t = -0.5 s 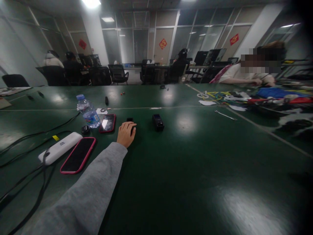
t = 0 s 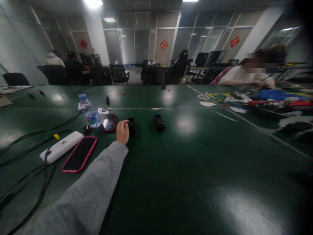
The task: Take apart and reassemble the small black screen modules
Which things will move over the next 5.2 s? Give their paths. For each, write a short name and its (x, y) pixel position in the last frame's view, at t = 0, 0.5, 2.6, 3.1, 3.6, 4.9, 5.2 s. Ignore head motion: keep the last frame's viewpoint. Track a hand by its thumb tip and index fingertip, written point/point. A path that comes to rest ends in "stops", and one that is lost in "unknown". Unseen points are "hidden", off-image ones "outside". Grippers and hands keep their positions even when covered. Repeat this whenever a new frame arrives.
black module cover shell: (131, 126) (134, 126) hidden hidden hidden (142, 126) (142, 126)
left hand: (126, 124)/(128, 121) (131, 126)/(130, 122) (124, 128)/(127, 130) (124, 128)/(128, 130) (126, 129)/(129, 131) (142, 134)/(144, 128) (142, 134)/(144, 128)

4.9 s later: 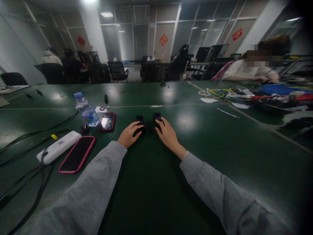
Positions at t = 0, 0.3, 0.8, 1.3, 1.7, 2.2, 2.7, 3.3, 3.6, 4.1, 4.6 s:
black module cover shell: (157, 121) (158, 121) (158, 121) (159, 121) (160, 121) (161, 121) (161, 121) (161, 121) (166, 121) (162, 115) (154, 123)
left hand: (140, 133)/(143, 126) (140, 133)/(143, 127) (140, 133)/(142, 127) (142, 134)/(138, 120) (148, 133)/(139, 119) (147, 131)/(140, 119) unknown
right hand: (158, 128)/(157, 120) (158, 128)/(157, 121) (157, 128)/(162, 117) (159, 127)/(163, 117) (160, 127)/(164, 117) (160, 127)/(164, 118) (161, 127)/(164, 118) (161, 127)/(164, 118) (165, 127)/(169, 118) (160, 124)/(165, 112) (152, 129)/(156, 120)

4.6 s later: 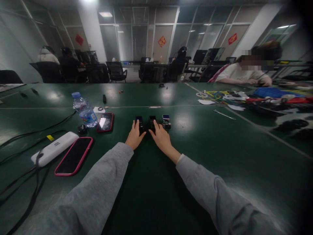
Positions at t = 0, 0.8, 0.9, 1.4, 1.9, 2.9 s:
black module cover shell: (139, 125) (126, 124) (126, 124) (127, 126) (127, 126) (127, 123)
left hand: (145, 132)/(138, 120) (132, 130)/(124, 118) (132, 131)/(124, 120) (133, 131)/(127, 121) (133, 133)/(129, 121) (138, 136)/(142, 128)
right hand: (151, 130)/(155, 121) (151, 130)/(154, 121) (151, 130)/(154, 121) (155, 127)/(158, 118) (166, 129)/(166, 124) (159, 131)/(156, 122)

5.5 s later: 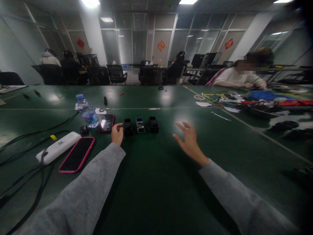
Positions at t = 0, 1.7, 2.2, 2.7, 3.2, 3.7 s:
black module cover shell: (154, 124) hidden hidden (228, 163) (157, 122) (156, 120)

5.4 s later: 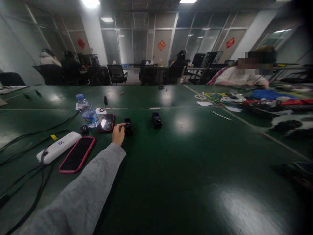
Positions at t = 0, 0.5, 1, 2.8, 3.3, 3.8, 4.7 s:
black module cover shell: (128, 126) (130, 126) (136, 130) hidden hidden (229, 166) (144, 125)
left hand: (123, 127)/(125, 125) (127, 127)/(126, 124) (133, 129)/(132, 126) (125, 130)/(127, 134) (125, 130)/(127, 134) (126, 130)/(128, 134) (144, 135)/(144, 125)

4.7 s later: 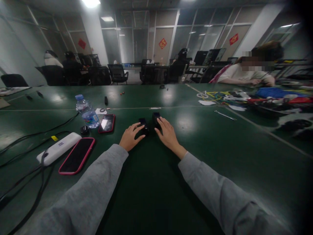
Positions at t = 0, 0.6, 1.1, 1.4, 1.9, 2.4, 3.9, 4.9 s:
black module cover shell: (144, 126) (141, 125) (141, 124) (141, 124) (141, 124) (141, 124) (129, 120) (131, 125)
black module cover shell: (157, 120) (158, 121) (163, 121) (165, 121) (165, 122) (162, 117) (155, 124) (155, 123)
right hand: (157, 128)/(157, 119) (158, 128)/(159, 125) (163, 126)/(164, 126) (166, 126)/(168, 123) (165, 127)/(170, 119) (160, 125)/(165, 115) (154, 130)/(157, 121) (155, 130)/(154, 123)

